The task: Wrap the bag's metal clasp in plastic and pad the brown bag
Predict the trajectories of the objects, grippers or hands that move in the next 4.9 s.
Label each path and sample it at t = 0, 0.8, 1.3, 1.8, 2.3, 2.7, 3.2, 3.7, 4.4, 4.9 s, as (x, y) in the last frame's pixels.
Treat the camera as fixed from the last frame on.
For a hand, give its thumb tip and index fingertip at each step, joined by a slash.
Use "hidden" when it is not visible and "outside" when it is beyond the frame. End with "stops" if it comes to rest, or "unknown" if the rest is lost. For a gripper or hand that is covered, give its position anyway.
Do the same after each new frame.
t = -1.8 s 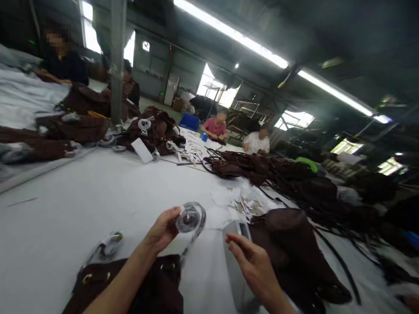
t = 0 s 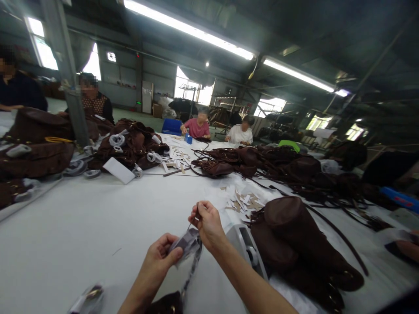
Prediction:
coiled plastic-wrapped strap: (186, 243) (182, 252) (188, 251) (176, 277) (176, 287) (176, 313) (171, 298) (171, 312) outside outside
narrow cardboard strip: (197, 222) hidden hidden hidden hidden hidden hidden outside outside hidden
left hand: (184, 248)/(181, 249) (173, 240)/(177, 234) (176, 237)/(177, 232) (182, 294)/(180, 288) (182, 305)/(177, 288) (185, 305)/outside (170, 273)/(166, 289) (158, 284)/outside (175, 312)/outside outside
right hand: (201, 198)/(202, 202) (196, 249)/(194, 256) (190, 255)/(193, 250) (179, 290)/(185, 271) (182, 301)/(185, 281) outside/(181, 287) (199, 275)/(200, 244) outside/(220, 298) outside outside

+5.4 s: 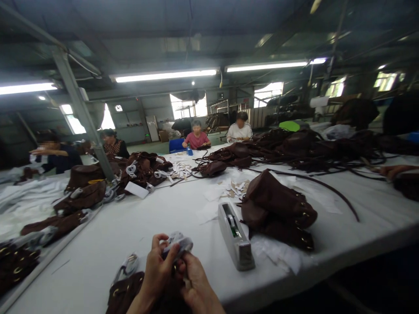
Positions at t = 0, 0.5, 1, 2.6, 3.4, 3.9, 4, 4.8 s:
coiled plastic-wrapped strap: (178, 245) (177, 242) (180, 239) (179, 233) (177, 235) (175, 240) (176, 239) (185, 246)
narrow cardboard strip: hidden hidden (172, 233) (175, 237) (178, 243) (172, 237) (173, 225) (180, 228)
left hand: (179, 243)/(169, 238) (178, 247)/(170, 244) (179, 237)/(173, 232) (168, 219)/(169, 226) (175, 224)/(177, 231) (171, 225)/(173, 232) (173, 225)/(174, 232) (180, 231)/(179, 234)

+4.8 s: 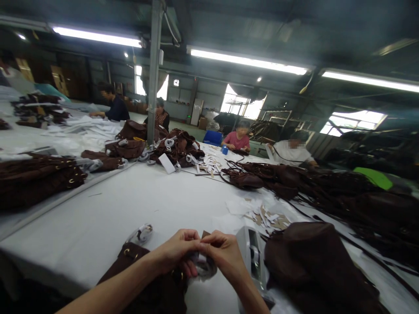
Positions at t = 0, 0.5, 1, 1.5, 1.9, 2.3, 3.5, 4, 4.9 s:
coiled plastic-wrapped strap: (204, 263) (205, 267) (208, 271) (203, 261) (202, 259) (198, 255) (193, 258) (196, 258) (199, 270)
narrow cardboard strip: (205, 238) (206, 250) (209, 261) hidden hidden hidden (191, 246) (194, 246) (199, 265)
piece of clear tape: hidden hidden hidden hidden hidden hidden (264, 289) (269, 313) (209, 287)
left hand: (204, 242)/(200, 242) (203, 254)/(200, 248) (206, 271)/(207, 258) (204, 256)/(204, 257) (207, 246)/(200, 249) (206, 240)/(201, 248) (193, 244)/(186, 253) (195, 244)/(189, 253) (201, 264)/(198, 267)
right hand: (200, 243)/(201, 243) (206, 244)/(205, 225) (219, 260)/(212, 264) (210, 248)/(208, 251) (212, 246)/(208, 253) (212, 259)/(203, 244) (268, 291)/(266, 297) outside (212, 294)/(207, 305)

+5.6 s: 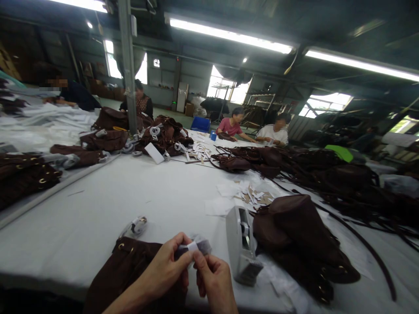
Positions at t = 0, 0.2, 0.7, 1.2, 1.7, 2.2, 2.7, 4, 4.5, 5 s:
coiled plastic-wrapped strap: (195, 249) (195, 247) (195, 246) (195, 247) (193, 245) (189, 243) (187, 235) (178, 238) (175, 217) (194, 222)
brown drawstring bag: (131, 275) (131, 275) (131, 275) (131, 275) (131, 275) (131, 275) (131, 275) (140, 277) (167, 230) (160, 247)
narrow cardboard strip: (192, 249) (194, 246) (194, 245) (194, 245) (192, 242) (193, 239) hidden hidden hidden hidden
left hand: (198, 247)/(194, 252) (196, 242)/(193, 248) (196, 240)/(193, 246) (195, 241)/(193, 250) (192, 232)/(187, 242) (194, 230)/(188, 239) (190, 224)/(188, 225) (163, 263)/(156, 261) (178, 221)/(173, 223) (137, 228)/(131, 212)
right hand: (197, 249)/(196, 268) (199, 250)/(196, 266) (201, 250)/(195, 265) (198, 248)/(196, 267) (197, 250)/(205, 248) (196, 245)/(197, 244) (193, 234)/(184, 222) (177, 222)/(177, 218) (169, 199)/(171, 203) (194, 242)/(198, 232)

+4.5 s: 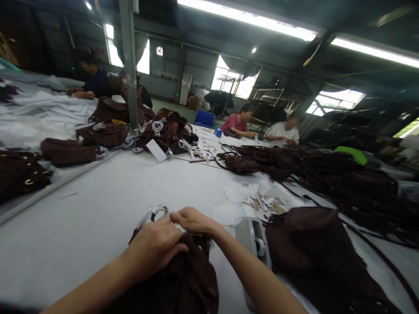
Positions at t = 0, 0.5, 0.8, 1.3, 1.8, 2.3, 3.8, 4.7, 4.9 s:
coiled plastic-wrapped strap: (178, 227) (199, 235) stops
brown drawstring bag: (174, 275) (163, 282) (169, 289) (171, 307) (175, 304) outside (177, 296) (178, 298) (178, 292)
left hand: (185, 246)/(178, 247) (136, 246)/(129, 226) (151, 242)/(155, 226) (170, 267)/(173, 271) (184, 267)/(176, 270) (204, 265)/(197, 256) (201, 244)/(199, 242) (188, 273)/(184, 272) (188, 270)/(186, 274)
right hand: (173, 214)/(176, 217) (202, 265)/(206, 250) (215, 267)/(214, 250) (175, 266)/(179, 276) (188, 282)/(186, 287) (180, 303)/(178, 302) (209, 265)/(202, 276) (197, 288)/(191, 277) (200, 279)/(194, 276)

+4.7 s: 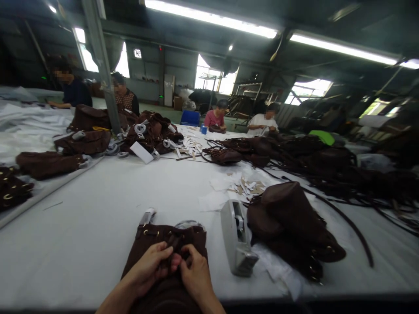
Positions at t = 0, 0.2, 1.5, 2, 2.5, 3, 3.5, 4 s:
brown drawstring bag: (167, 269) (167, 264) (163, 263) (166, 258) (164, 269) (164, 279) (161, 270) (161, 270)
translucent white wrapping sheet: hidden hidden (211, 201) (207, 201) (200, 206) (181, 276) (174, 256) (175, 255)
left hand: (175, 248)/(172, 249) (175, 246)/(175, 251) (176, 247)/(176, 260) (169, 240)/(178, 252) (170, 252)/(177, 254) (170, 241)/(176, 248) (167, 253)/(161, 281) (169, 247)/(173, 259)
right hand: (186, 262)/(181, 254) (187, 253)/(182, 252) (175, 233)/(173, 242) (212, 198)/(213, 192) (208, 202)/(207, 203) (188, 255)/(185, 263) (173, 250)/(174, 249) (174, 254)/(175, 252)

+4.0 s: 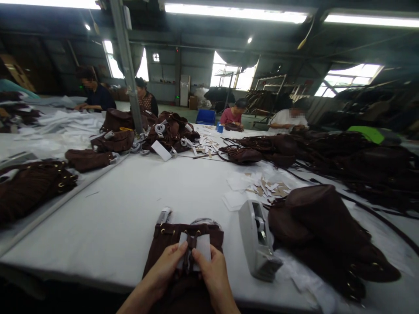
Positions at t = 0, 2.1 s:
translucent white wrapping sheet: (195, 249) (179, 251)
right hand: (194, 249)/(194, 247) (183, 236)/(190, 249)

